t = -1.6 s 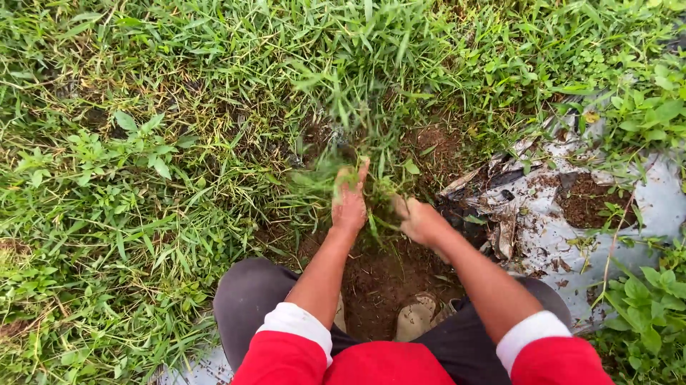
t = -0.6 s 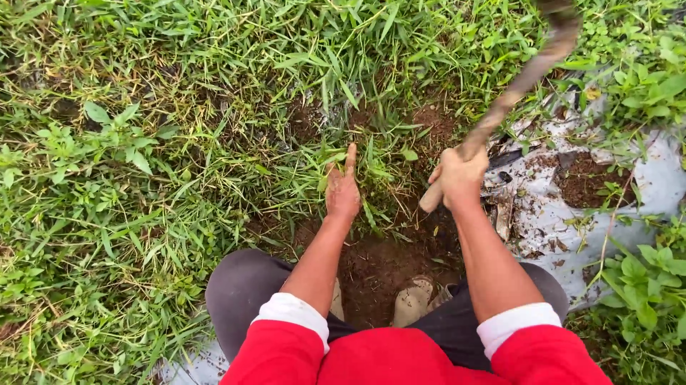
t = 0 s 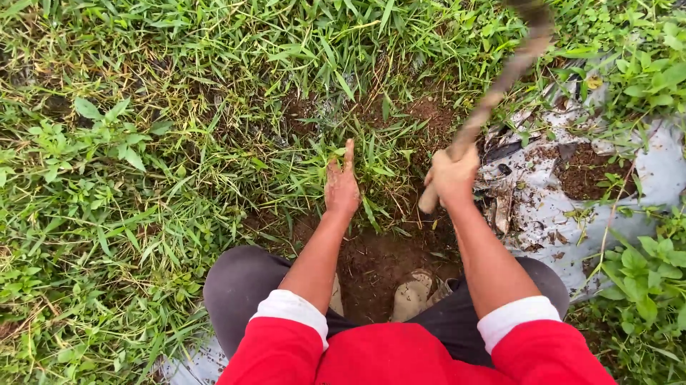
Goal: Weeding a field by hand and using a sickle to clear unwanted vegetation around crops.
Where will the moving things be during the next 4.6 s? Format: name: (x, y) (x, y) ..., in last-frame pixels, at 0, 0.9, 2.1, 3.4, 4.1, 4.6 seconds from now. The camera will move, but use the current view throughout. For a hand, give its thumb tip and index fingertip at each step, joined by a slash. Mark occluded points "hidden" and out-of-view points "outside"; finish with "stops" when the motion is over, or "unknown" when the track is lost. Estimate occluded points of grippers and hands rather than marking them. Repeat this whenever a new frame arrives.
sickle with wooden handle: (491, 102) (422, 169) (398, 215) (384, 200) (493, 171) (479, 177)
bunch of cut grass and weeds: (352, 163) (351, 169) (346, 177) (339, 187) (354, 196) (357, 196)
left hand: (344, 194)/(348, 141) (343, 192)/(351, 151) (348, 206)/(346, 183) (346, 213)/(343, 194) (363, 218)/(349, 195) (363, 217)/(350, 192)
right hand: (440, 171)/(448, 161) (425, 226)/(430, 219) (409, 259)/(417, 254) (407, 227)/(412, 218) (451, 223)/(461, 222) (454, 230)/(463, 227)

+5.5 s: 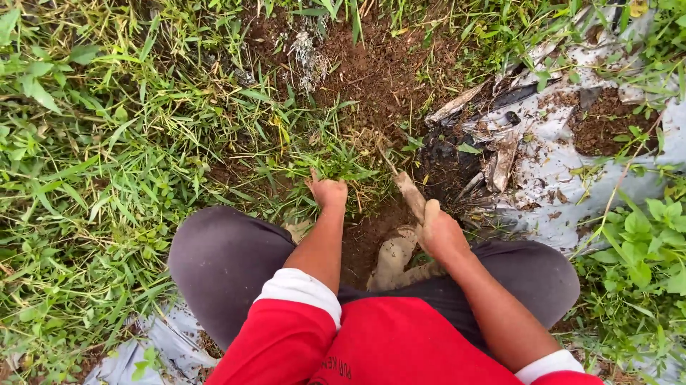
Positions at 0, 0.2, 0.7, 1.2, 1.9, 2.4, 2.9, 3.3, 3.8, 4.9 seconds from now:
sickle with wooden handle: (401, 179) (421, 135) (404, 156) (392, 169) (417, 145) (412, 159) (459, 104) (475, 87) stops
bunch of cut grass and weeds: (337, 166) (342, 165) (341, 171) (339, 169) (341, 159) (348, 167) (352, 168) (344, 171) (351, 171) (362, 179)
left hand: (343, 183)/(325, 176) (347, 182)/(332, 183) (350, 180)/(327, 181) (347, 186)/(313, 170) (345, 162)/(311, 149) (368, 141)/(362, 102) (374, 161)/(363, 136) (372, 181)/(337, 135) (352, 186)/(324, 150) (373, 205)/(342, 188)
right hand: (421, 226)/(429, 215) (426, 194)/(437, 187) (426, 200)/(434, 193) (416, 209)/(420, 195) (444, 189)/(453, 179) (434, 207)/(444, 199) (452, 164)/(460, 159) (402, 125)/(402, 100) (352, 158)/(359, 138) (369, 182)/(381, 176)

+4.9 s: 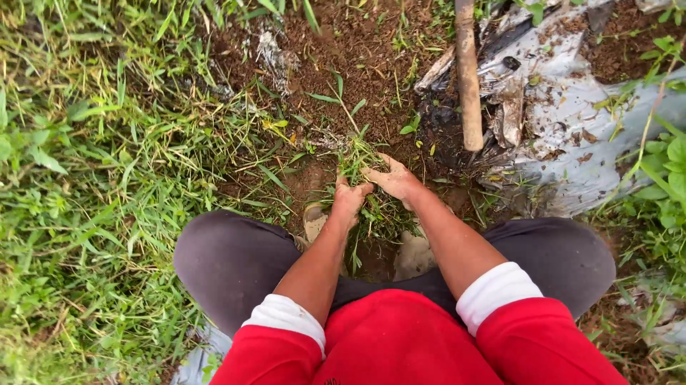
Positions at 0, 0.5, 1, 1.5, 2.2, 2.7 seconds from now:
bunch of cut grass and weeds: (360, 165) (386, 169) (453, 182) outside outside outside
left hand: (375, 189)/(344, 177) (367, 181)/(389, 192) (450, 216)/(446, 188) (660, 372)/outside outside outside
right hand: (362, 169)/(377, 158) (401, 189)/(413, 171) (470, 219)/(494, 191) outside outside outside

